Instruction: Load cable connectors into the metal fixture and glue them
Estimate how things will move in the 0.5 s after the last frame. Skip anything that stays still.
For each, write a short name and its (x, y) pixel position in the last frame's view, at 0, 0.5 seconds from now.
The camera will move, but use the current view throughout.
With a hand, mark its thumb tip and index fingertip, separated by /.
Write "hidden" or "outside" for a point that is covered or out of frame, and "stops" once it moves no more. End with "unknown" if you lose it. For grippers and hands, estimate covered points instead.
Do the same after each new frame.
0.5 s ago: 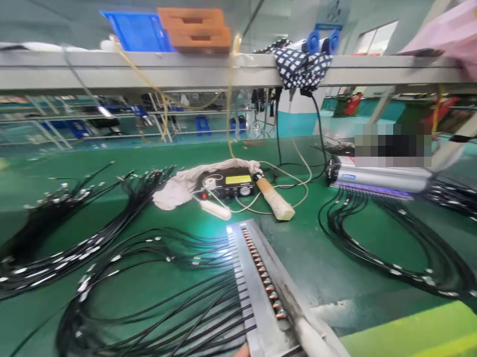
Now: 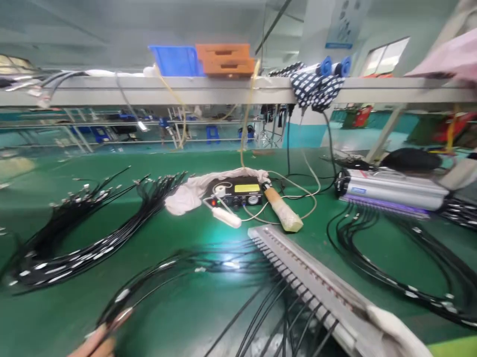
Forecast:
slotted metal fixture with hinged lid: (313, 288) (413, 234)
bundle of black cables: (175, 283) (307, 282)
right hand: (358, 307)/(348, 303) (469, 254)/(456, 240)

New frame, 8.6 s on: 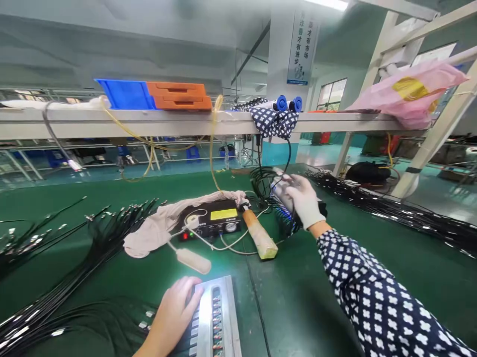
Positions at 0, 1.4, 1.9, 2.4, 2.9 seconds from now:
slotted metal fixture with hinged lid: (215, 322) outside (234, 353) (224, 329) outside
bundle of black cables: (268, 188) (259, 257) stops
left hand: (205, 289)/(203, 290) (209, 291)/(205, 288) (219, 288)/(216, 287) (212, 285)/(213, 292) outside/(164, 302)

